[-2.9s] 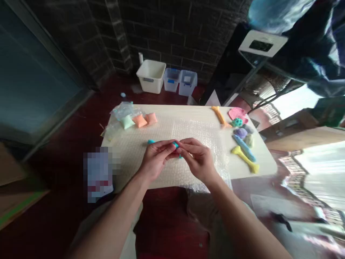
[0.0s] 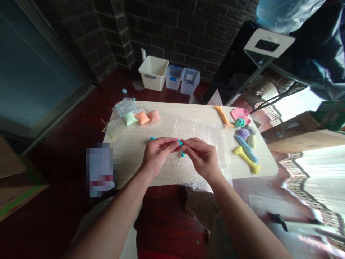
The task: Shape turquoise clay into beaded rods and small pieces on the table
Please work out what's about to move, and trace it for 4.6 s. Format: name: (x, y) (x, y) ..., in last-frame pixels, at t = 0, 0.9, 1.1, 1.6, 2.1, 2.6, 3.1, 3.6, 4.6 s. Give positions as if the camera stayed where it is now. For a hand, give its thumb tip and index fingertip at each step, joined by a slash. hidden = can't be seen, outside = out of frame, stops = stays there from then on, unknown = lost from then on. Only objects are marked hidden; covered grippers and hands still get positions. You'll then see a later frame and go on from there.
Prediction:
small turquoise clay piece: (180, 143) (181, 143) (181, 143) (181, 143) (168, 138) (159, 154) (177, 164) (179, 166) hidden
left hand: (181, 143)/(179, 140) (183, 146)/(182, 139) (181, 144)/(181, 141) (179, 140)/(180, 141) (168, 140)/(164, 134) (159, 157)/(160, 148) (180, 161)/(178, 159) (183, 167)/(178, 159) (184, 166)/(180, 154)
right hand: (182, 149)/(180, 142) (183, 145)/(179, 146) (182, 148)/(181, 140) (186, 142)/(183, 135) (206, 136)/(200, 134) (198, 145)/(192, 145) (177, 170)/(174, 162) (178, 172)/(172, 165) (178, 166)/(175, 165)

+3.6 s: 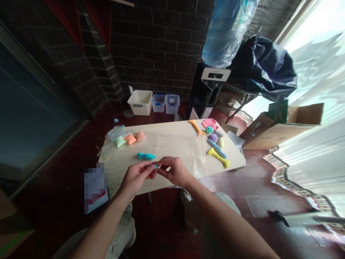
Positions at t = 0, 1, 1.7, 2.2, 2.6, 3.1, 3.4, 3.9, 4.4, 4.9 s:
small turquoise clay piece: (156, 167) hidden hidden hidden (154, 167) (155, 168) hidden hidden hidden (150, 171)
left hand: (157, 166)/(157, 163) (157, 165)/(158, 160) (158, 169)/(158, 167) (158, 169)/(158, 162) (157, 168)/(157, 166) (154, 165)/(154, 172) stops
right hand: (155, 171)/(151, 167) (154, 167)/(155, 168) (154, 163)/(156, 176) (155, 162)/(159, 176) (156, 161)/(160, 179) (150, 172)/(158, 174) (150, 173)/(155, 175) (152, 168)/(153, 176) (149, 172)/(155, 178) (152, 171)/(153, 176)

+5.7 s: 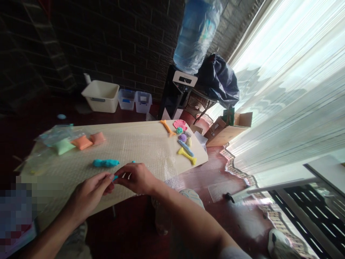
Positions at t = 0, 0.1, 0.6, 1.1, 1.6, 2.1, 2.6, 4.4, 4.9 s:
small turquoise clay piece: (115, 178) (115, 177) (114, 174) (115, 172) (113, 170) (120, 169) (116, 172) stops
right hand: (114, 183)/(114, 178) (114, 182)/(114, 177) (113, 178)/(118, 178) (114, 173)/(118, 175) (115, 171)/(117, 170) (115, 175)/(119, 171) (115, 171)/(118, 176) (115, 174)/(118, 172) (116, 174)/(119, 173)

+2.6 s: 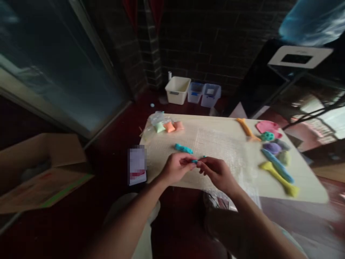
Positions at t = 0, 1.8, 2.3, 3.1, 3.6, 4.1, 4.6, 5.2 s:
left hand: (199, 165)/(197, 160) (199, 164)/(196, 158) (195, 165)/(189, 158) (201, 165)/(195, 158) stops

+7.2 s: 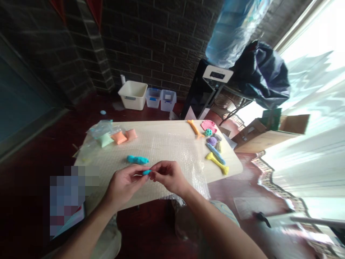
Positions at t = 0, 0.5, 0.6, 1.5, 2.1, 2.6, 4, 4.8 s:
left hand: (150, 175)/(151, 169) (152, 174)/(152, 169) (152, 174)/(151, 168) (149, 172)/(150, 167) (148, 173)/(150, 168) (149, 172)/(151, 169) (145, 168)/(145, 165) (136, 157)/(136, 163)
right hand: (149, 174)/(150, 174) (148, 177)/(152, 174) (148, 175)/(152, 173) (148, 171)/(150, 171) (145, 174)/(148, 174) (149, 172)/(149, 171) (156, 160)/(157, 164) (157, 154)/(164, 165)

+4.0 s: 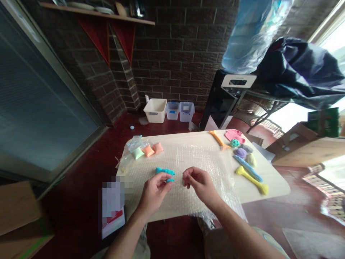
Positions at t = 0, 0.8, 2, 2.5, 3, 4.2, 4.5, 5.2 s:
small turquoise clay piece: (170, 181) hidden (158, 167) (158, 167) (163, 168) (159, 167) (160, 167) (155, 165)
long turquoise clay lump: (165, 171) (165, 171) (168, 172) (171, 171) (175, 173) (171, 170) (173, 171) (176, 186)
left hand: (173, 181)/(172, 177) (165, 169)/(164, 175) (165, 177)/(169, 165) (173, 174)/(171, 168) (177, 175)/(176, 170) (175, 170)/(173, 166) (177, 171)/(175, 168) (161, 164)/(158, 161)
right hand: (184, 173)/(184, 177) (184, 168)/(190, 179) (185, 168)/(188, 169) (190, 166)/(188, 165) (185, 170)/(183, 169) (179, 180)/(176, 162) (179, 177)/(180, 159) (177, 171)/(180, 178)

